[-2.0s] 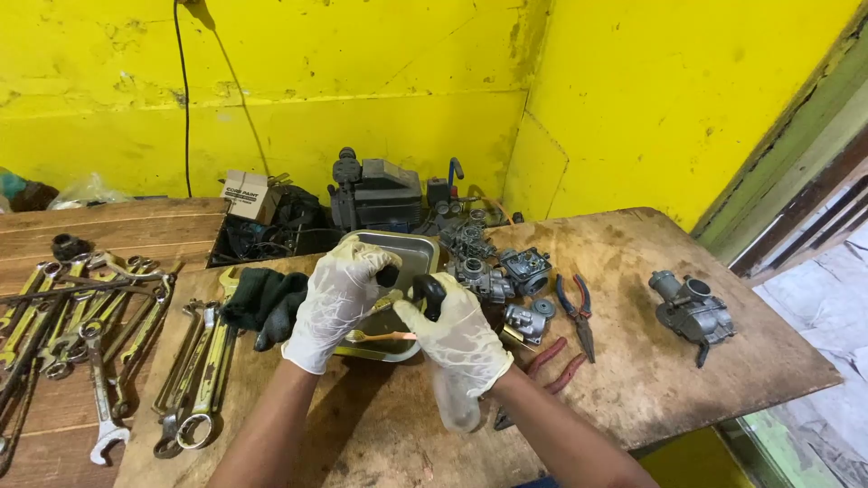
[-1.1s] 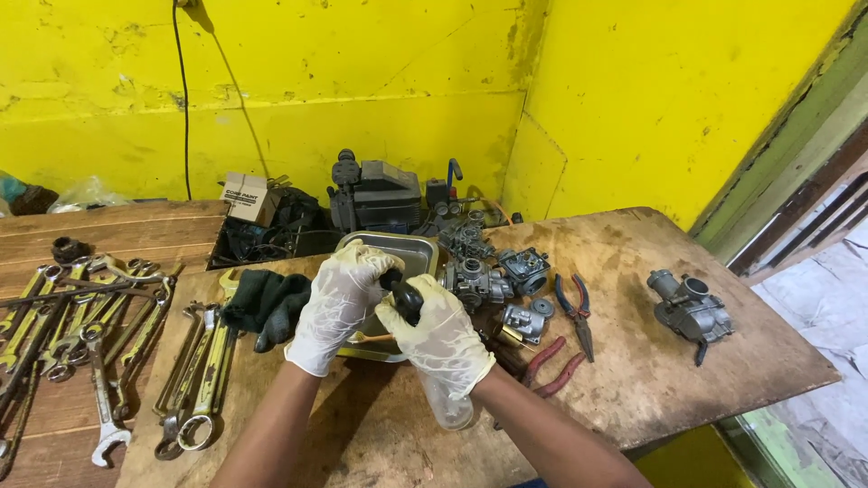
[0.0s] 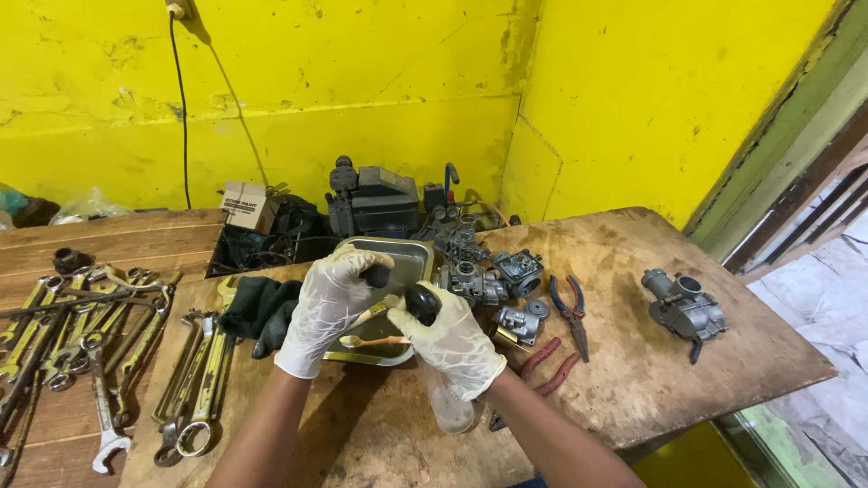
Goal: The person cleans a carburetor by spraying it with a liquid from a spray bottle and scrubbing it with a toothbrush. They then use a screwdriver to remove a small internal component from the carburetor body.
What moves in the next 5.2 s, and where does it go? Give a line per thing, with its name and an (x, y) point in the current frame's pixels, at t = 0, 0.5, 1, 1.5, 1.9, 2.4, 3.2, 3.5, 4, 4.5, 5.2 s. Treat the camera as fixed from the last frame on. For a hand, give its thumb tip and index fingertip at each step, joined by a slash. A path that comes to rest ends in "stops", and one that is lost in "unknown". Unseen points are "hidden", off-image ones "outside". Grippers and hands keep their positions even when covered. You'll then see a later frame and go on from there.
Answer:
left hand: (390, 275)/(392, 272) (379, 272)/(381, 267) (397, 274)/(393, 268) (397, 281)/(392, 270) (401, 280)/(397, 275) (402, 276)/(392, 253) (395, 268)/(384, 244) (397, 267)/(388, 249) (401, 267)/(392, 251) (404, 270)/(397, 252) (410, 281)/(405, 257)
right hand: (386, 311)/(397, 308) (384, 309)/(396, 309) (391, 309)/(401, 312) (384, 320)/(396, 316) (396, 312)/(410, 318) (393, 320)/(409, 324) (397, 316)/(411, 322) (394, 313)/(409, 318) (393, 306)/(410, 318) (391, 306)/(404, 312) (386, 310)/(402, 316)

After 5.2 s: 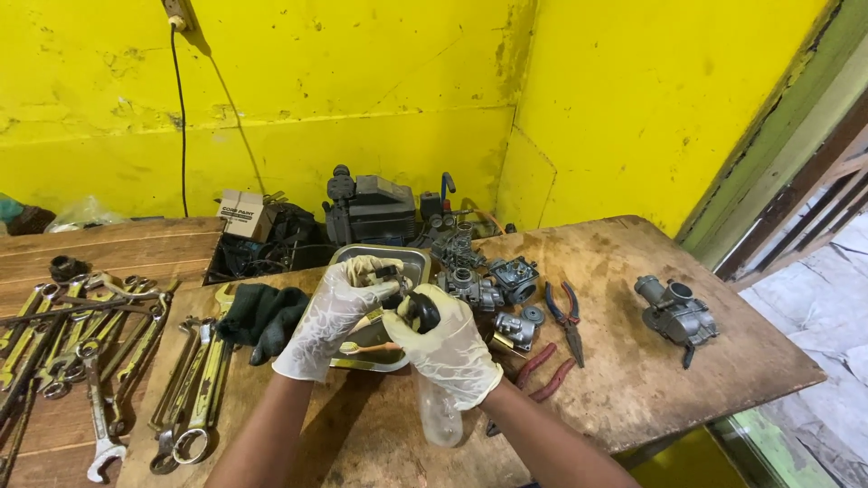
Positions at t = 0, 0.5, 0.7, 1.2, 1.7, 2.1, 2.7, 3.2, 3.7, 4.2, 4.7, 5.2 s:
left hand: (411, 287)/(406, 263) (411, 288)/(406, 263) (409, 287)/(405, 264) (410, 289)/(406, 263) (409, 286)/(406, 267) (403, 282)/(401, 263) (393, 272)/(389, 256) (400, 275)/(392, 258) (396, 270)/(384, 251) (387, 269)/(383, 251) (395, 269)/(379, 250) (397, 268)/(384, 250)
right hand: (387, 316)/(402, 321) (387, 317)/(404, 322) (389, 320)/(404, 328) (391, 324)/(405, 327) (393, 320)/(410, 328) (389, 326)/(410, 330) (393, 326)/(424, 340) (391, 327)/(410, 330) (393, 328)/(412, 334) (391, 329)/(430, 344) (398, 321)/(417, 333) (395, 327)/(413, 334)

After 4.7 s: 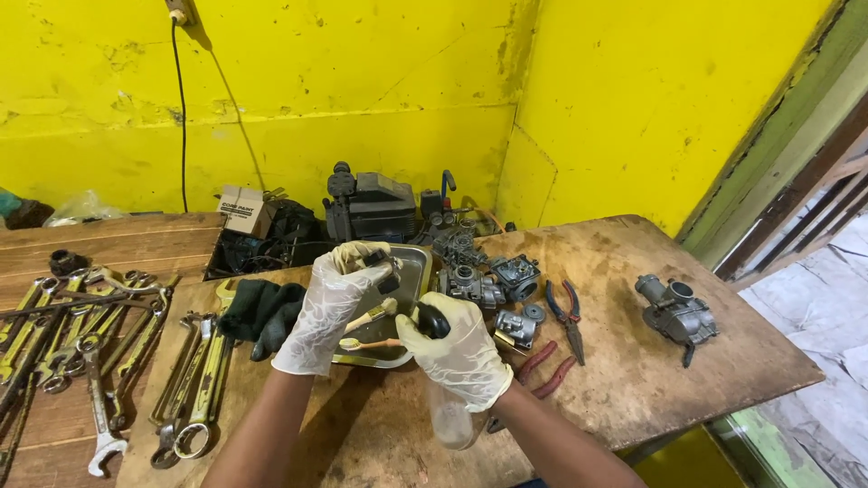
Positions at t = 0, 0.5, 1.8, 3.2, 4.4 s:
left hand: (398, 267)/(382, 248) (400, 266)/(387, 248) (404, 274)/(395, 256) (416, 290)/(408, 265) (394, 278)/(399, 259)
right hand: (401, 318)/(420, 330) (398, 324)/(416, 332) (405, 272)/(406, 262) (465, 380)/(476, 367) (469, 384)/(476, 377)

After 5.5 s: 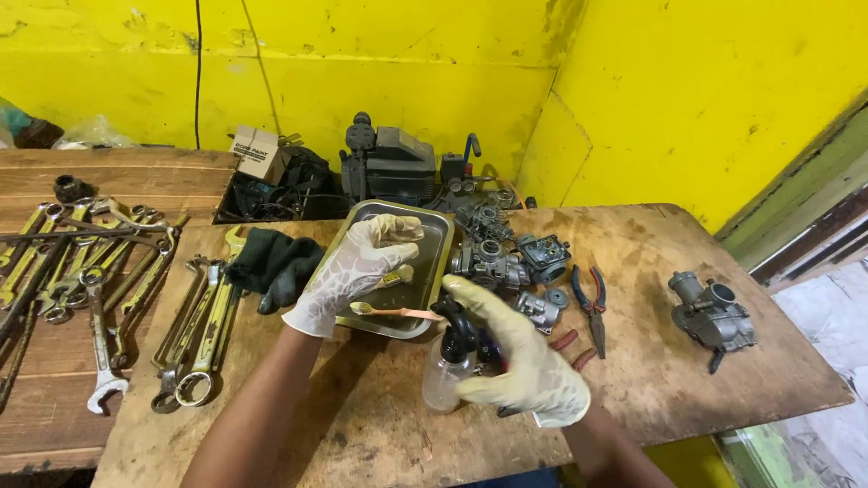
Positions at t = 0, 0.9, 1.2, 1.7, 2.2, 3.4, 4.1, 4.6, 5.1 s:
clear spray bottle with black trigger head: (449, 361) (470, 381) (470, 381) (471, 382) (470, 381) (469, 381) (470, 382) (471, 382) (467, 376)
left hand: (415, 248)/(420, 229) (408, 254)/(414, 231) (390, 295)/(388, 254) (361, 277)/(380, 262) (379, 252)/(379, 242) (368, 291)/(375, 287) (388, 285)/(405, 269) (384, 294)/(400, 273) (388, 265)/(399, 256)
right hand: (454, 388)/(453, 284) (456, 354)/(466, 318) (455, 360)/(472, 320) (456, 363)/(467, 324) (453, 363)/(463, 330) (453, 365)/(461, 330) (455, 364)/(461, 328) (454, 363)/(462, 329) (450, 355)/(454, 316)

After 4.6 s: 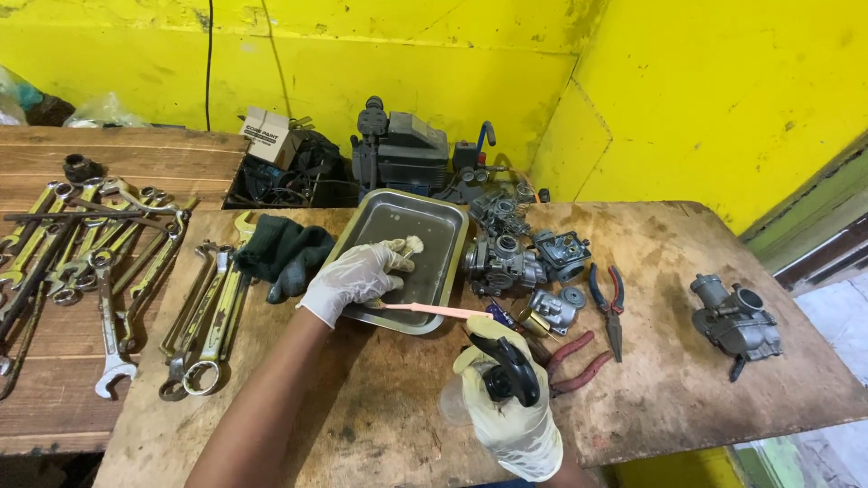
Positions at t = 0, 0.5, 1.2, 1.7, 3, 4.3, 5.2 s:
clear spray bottle with black trigger head: (487, 384) (482, 376) (457, 335) (453, 342) stops
left hand: (397, 286)/(413, 264) (402, 256)/(413, 247) (416, 254)/(424, 237) (427, 258)/(420, 227) (398, 219)/(449, 243) (395, 186)/(416, 195) (407, 184)/(424, 195)
right hand: (471, 364)/(482, 330) (466, 355)/(473, 315) (433, 324)/(461, 263) (519, 268)/(471, 237) (417, 254)/(408, 235) (523, 197)/(531, 158) (566, 210)/(561, 182)

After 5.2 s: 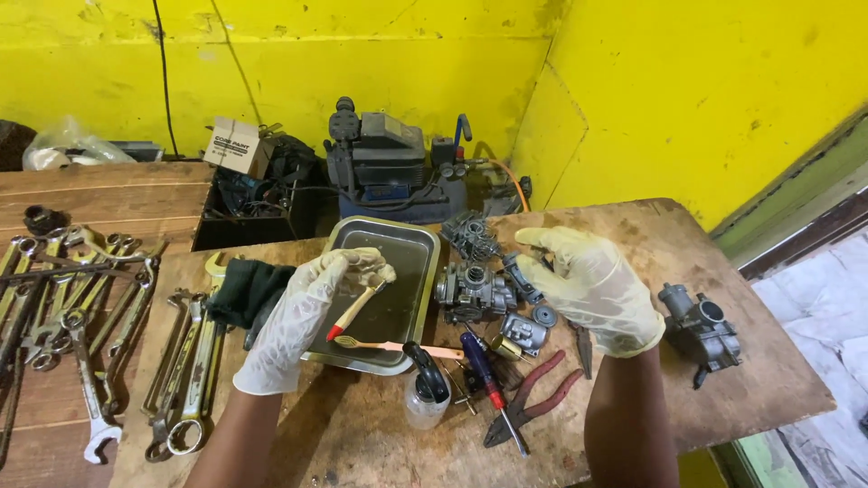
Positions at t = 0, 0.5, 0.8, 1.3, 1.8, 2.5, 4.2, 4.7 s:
left hand: (363, 251)/(384, 252) (360, 260)/(385, 256) (378, 266)/(395, 262) (371, 264)/(372, 297) (375, 261)/(348, 290) (386, 262)/(356, 295) (294, 215)/(296, 264) (327, 222)/(320, 268)
right hand: (522, 261)/(516, 234) (522, 310)/(516, 287) (513, 328)/(507, 309) (494, 348)/(490, 329) (485, 350)/(477, 335) (486, 352)/(478, 343) (483, 351)/(474, 345) unknown

